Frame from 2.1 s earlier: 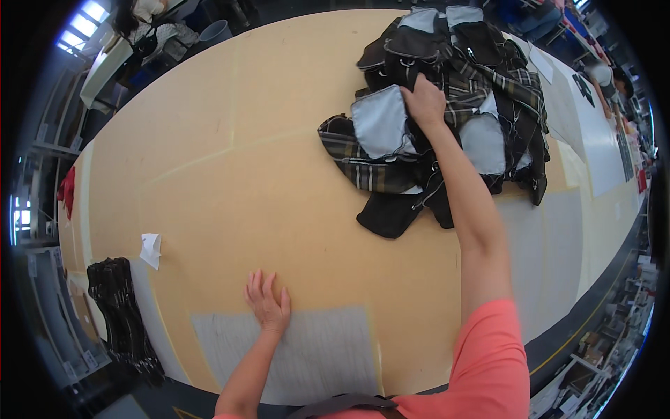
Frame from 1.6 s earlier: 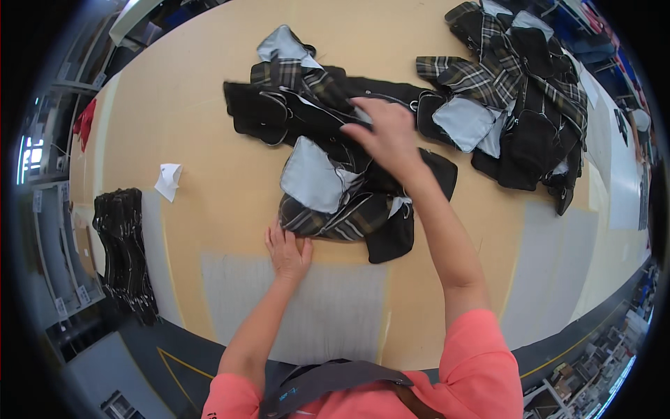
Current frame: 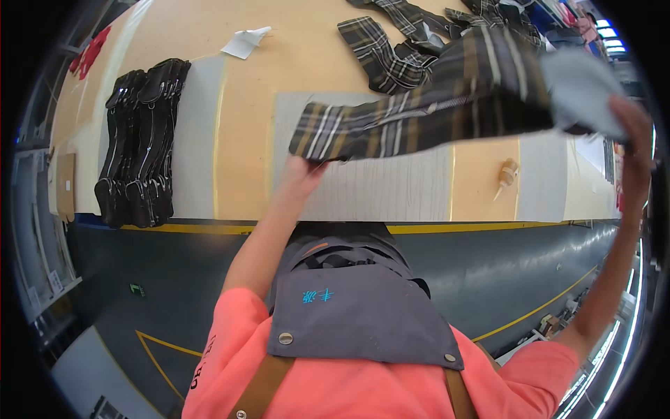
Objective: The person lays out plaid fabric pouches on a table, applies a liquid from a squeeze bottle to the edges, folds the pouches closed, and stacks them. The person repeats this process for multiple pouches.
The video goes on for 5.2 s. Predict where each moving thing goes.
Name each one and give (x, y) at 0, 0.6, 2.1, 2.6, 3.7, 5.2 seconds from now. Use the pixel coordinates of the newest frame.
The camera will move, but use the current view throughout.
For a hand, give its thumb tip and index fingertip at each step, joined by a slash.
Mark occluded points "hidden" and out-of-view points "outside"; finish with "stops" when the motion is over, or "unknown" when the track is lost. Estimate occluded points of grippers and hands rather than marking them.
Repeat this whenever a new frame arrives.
plaid fabric pouch with pale blue lining: (440, 110) (360, 186) (374, 189) stops
plaid fabric pouch with pale blue lining: (382, 58) (382, 58) (385, 71) (407, 118) (370, 141) (391, 132)
left hand: (309, 137)/(316, 131) (264, 180)/(265, 179) (366, 67)/(380, 60) (349, 100)/(350, 93) (286, 148)/(281, 141) (363, 114)/(356, 104)
right hand: (591, 142)/(590, 118) (434, 207)/(447, 186) (417, 93)/(421, 85) (461, 116)/(469, 117) (457, 154)/(451, 151) (452, 64)/(447, 62)

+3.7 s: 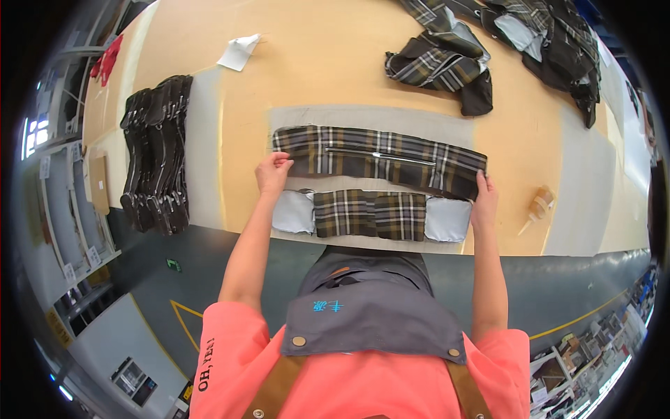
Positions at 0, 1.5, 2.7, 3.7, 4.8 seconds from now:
plaid fabric pouch with pale blue lining: (377, 157) (393, 156) stops
plaid fabric pouch with pale blue lining: (442, 68) (438, 61) (374, 85) (392, 116) (393, 108)
left hand: (291, 162)/(286, 154) (365, 130)/(357, 118) (299, 88)/(298, 90) (297, 111)/(284, 105) (387, 114)/(380, 104)
right hand: (479, 174)/(473, 169) (476, 63)/(470, 61) (475, 126)/(463, 126) (490, 125)/(495, 116) (412, 96)/(418, 77)

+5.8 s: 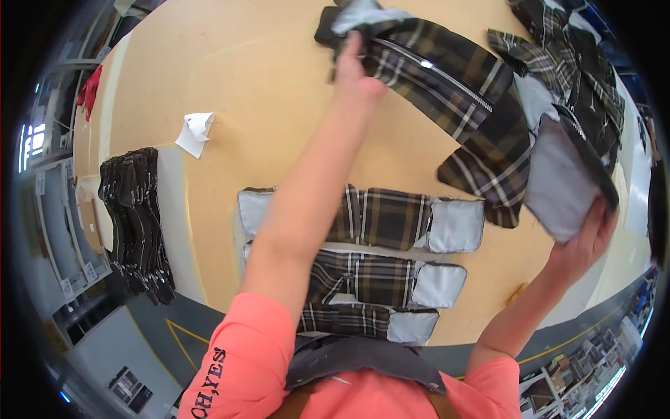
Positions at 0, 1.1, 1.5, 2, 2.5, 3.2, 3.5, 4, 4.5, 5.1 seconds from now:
plaid fabric pouch with pale blue lining: (455, 89) (347, 146) (352, 152) (359, 156) (367, 152) stops
plaid fabric pouch with pale blue lining: (431, 48) (431, 48) (431, 48) (431, 48) (431, 48) (429, 46) (407, 36) (368, 87) (367, 88) (379, 84)
left hand: (350, 33)/(366, 34) (252, 162)/(248, 155) (239, 151)/(243, 149) (239, 154)/(244, 151) (353, 141)/(345, 119) (339, 22)/(341, 10) (280, 12)/(285, 4) (261, 64)/(252, 55) (266, 88)/(263, 87) (407, 108)/(405, 94)
right hand: (597, 198)/(601, 182) (416, 173)/(422, 150) (473, 133)/(475, 132) (477, 151)/(477, 144) (480, 113)/(489, 92) (518, 88)/(517, 78) (551, 74)/(547, 57) (477, 77)/(483, 64) (471, 121)/(470, 117) (481, 168)/(481, 151)

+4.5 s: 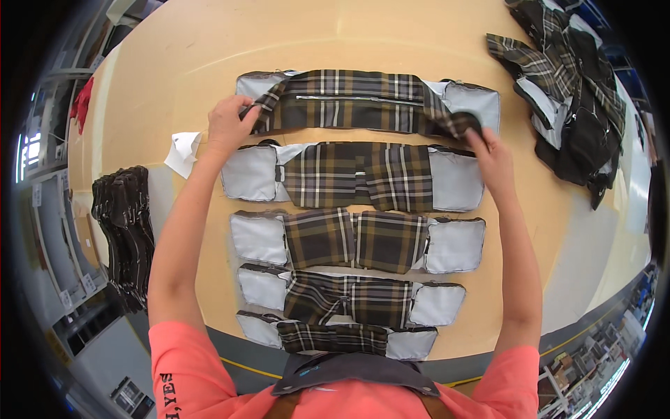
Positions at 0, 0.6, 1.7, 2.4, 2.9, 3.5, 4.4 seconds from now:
amber squeeze bottle with nozzle: (521, 310) (521, 310) (552, 176) (507, 122) (492, 116) (489, 121) (583, 169)
left hand: (255, 105)/(252, 104) (404, 126)/(401, 110) (412, 137)/(424, 116) (414, 134)/(422, 118) unknown
right hand: (471, 136)/(471, 132) (482, 188)/(482, 170) (565, 191)/(557, 170) (517, 131)/(528, 114) (496, 127)/(518, 107) (476, 137)/(514, 107) (612, 195)/(596, 146)

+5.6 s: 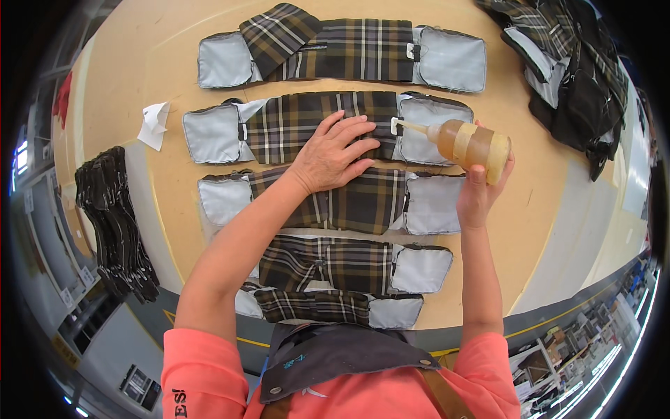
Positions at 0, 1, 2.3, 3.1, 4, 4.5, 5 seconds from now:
amber squeeze bottle with nozzle: (471, 147) (470, 231) (525, 273) (442, 295) (500, 315) (414, 333) (408, 334)
left hand: (366, 160)/(375, 144) (373, 219)/(383, 201) (392, 281)/(404, 271) (368, 285)/(379, 270) (371, 313)/(381, 304) (345, 312)/(356, 306) (344, 311)/(353, 305)
right hand: (479, 166)/(498, 137) (470, 254)/(498, 216) (542, 295)/(534, 262) (439, 316)/(469, 278) (509, 334)/(506, 304) (413, 351)/(440, 318) (403, 354)/(434, 319)

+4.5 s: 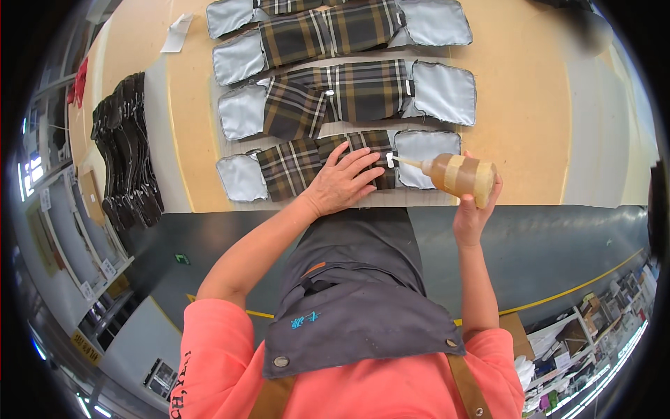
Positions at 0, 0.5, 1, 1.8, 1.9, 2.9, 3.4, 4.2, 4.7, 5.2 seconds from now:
amber squeeze bottle with nozzle: (461, 176) (454, 183) (475, 166) (309, 154) (309, 156) (316, 149) (364, 15) (305, 71) (303, 76) (307, 11)
left hand: (370, 187)/(381, 170) (368, 188)/(378, 172) (370, 190)/(378, 174) (344, 189)/(323, 168) (344, 189)/(324, 170) (344, 193)/(325, 172) (320, 109)/(283, 97) (350, 118)/(322, 100) stops
right hand: (467, 195)/(487, 160) (454, 207)/(480, 165) (511, 177)/(488, 153) (310, 175)/(330, 117) (308, 177)/(327, 119) (336, 135)/(324, 126) outside/(372, 2) (305, 92)/(317, 38) (308, 109)/(308, 43) outside/(304, 2)

